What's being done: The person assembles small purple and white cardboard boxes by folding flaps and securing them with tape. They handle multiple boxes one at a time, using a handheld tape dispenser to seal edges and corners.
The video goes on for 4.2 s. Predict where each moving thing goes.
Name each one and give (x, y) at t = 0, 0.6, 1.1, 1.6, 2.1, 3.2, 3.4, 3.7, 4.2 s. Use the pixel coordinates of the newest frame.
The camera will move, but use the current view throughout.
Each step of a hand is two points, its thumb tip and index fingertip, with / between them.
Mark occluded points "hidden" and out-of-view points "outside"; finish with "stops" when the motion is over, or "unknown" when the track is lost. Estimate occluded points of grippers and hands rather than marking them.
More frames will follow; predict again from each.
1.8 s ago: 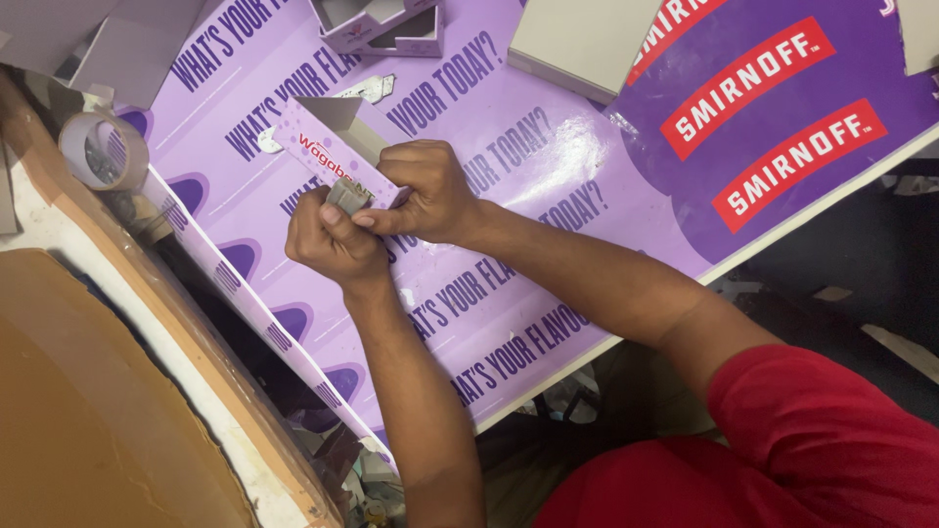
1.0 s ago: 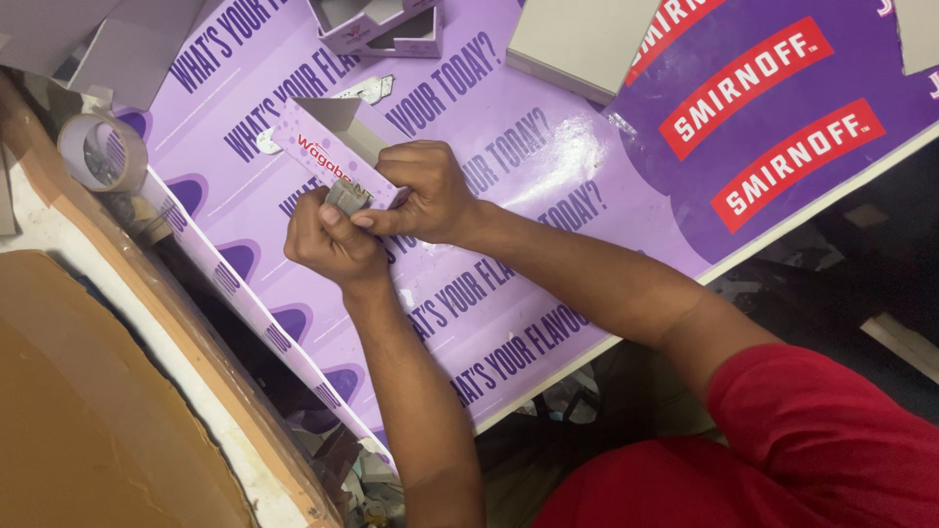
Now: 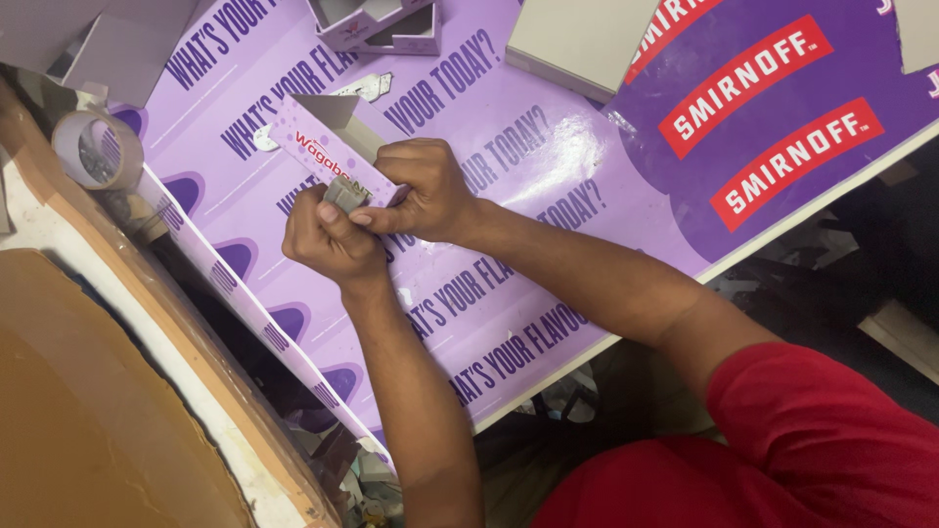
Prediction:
small grey flat tool with taped handle: (345, 195) (345, 195) (344, 195) (343, 195) (344, 196) (317, 184) (343, 196) (314, 181) (312, 182)

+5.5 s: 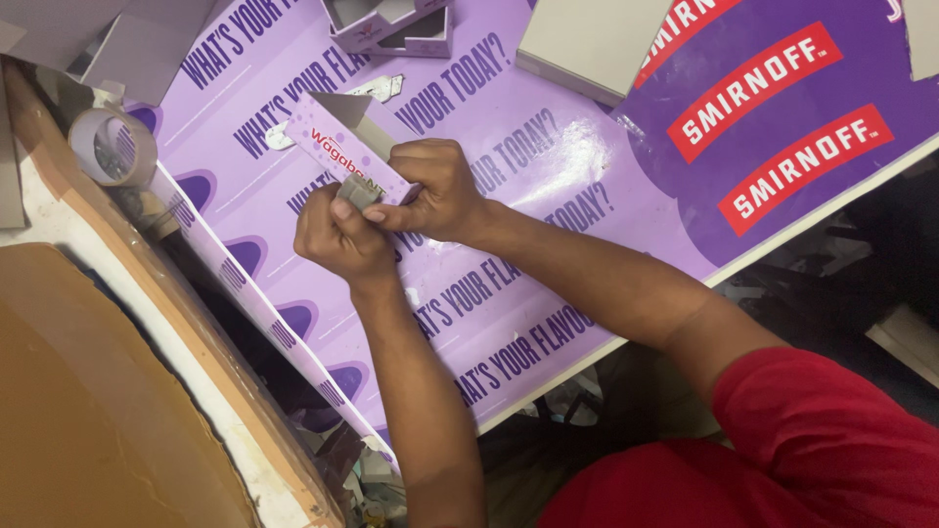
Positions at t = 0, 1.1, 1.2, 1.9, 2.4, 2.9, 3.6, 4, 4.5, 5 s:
small grey flat tool with taped handle: (358, 194) (340, 186) (343, 187) (359, 193) (351, 190) (362, 202) (357, 196) stops

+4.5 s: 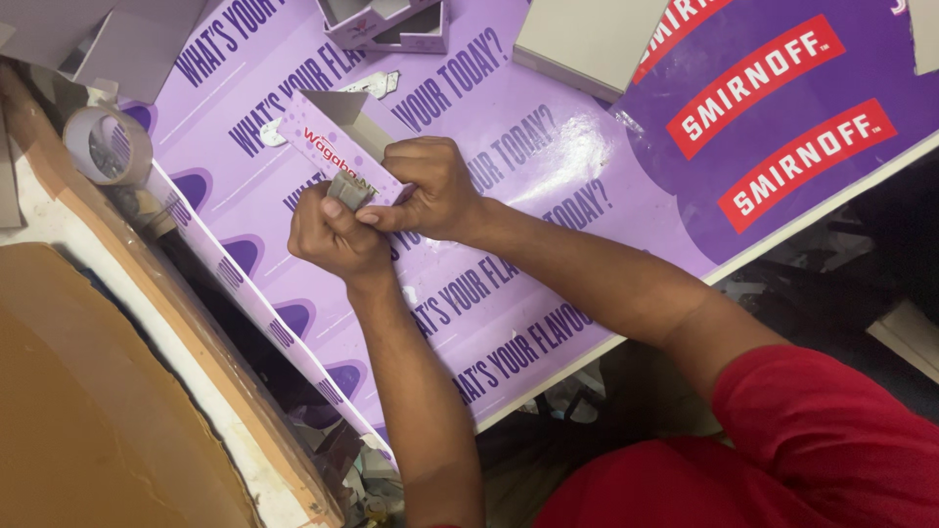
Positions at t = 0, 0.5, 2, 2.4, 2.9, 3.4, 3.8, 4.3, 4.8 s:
purple and white Wagaba-NT cardboard box: (345, 145) (347, 144) (346, 144) (341, 159) (310, 140) (265, 136) (257, 128) (236, 118) (236, 118)
small grey flat tool with taped handle: (349, 192) (348, 189) (355, 193) (285, 171) (249, 185) (293, 174) (342, 166) (333, 158) (318, 148)
purple and white Wagaba-NT cardboard box: hidden hidden (726, 62) (726, 62) (726, 62) (726, 62) (726, 62) (726, 62) (751, 64)
left hand: (326, 197)/(347, 195) (325, 197)/(349, 194) (330, 196)/(347, 196) (268, 190)/(307, 204) (235, 204)/(282, 217) (298, 171)/(312, 189) (373, 158)/(301, 150) (352, 152)/(313, 163) (330, 145)/(315, 194)
right hand: (358, 223)/(398, 191) (358, 219)/(386, 190) (360, 222)/(389, 189) (358, 237)/(388, 194) (365, 180)/(365, 136) (373, 199)/(345, 168) (387, 163)/(379, 155) (379, 161)/(367, 155) (616, 83)/(640, 47)

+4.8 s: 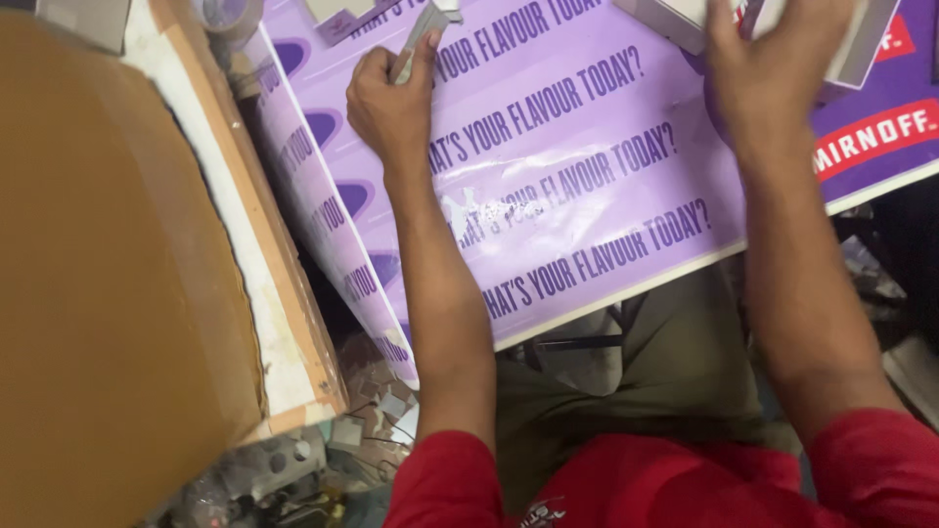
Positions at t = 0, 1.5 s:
small grey flat tool with taped handle: (420, 40) (534, 201)
purple and white Wagaba-NT cardboard box: (833, 35) (527, 198)
left hand: (433, 37)/(401, 87) (520, 224)/(510, 190)
right hand: (716, 17)/outside (553, 261)/(536, 225)

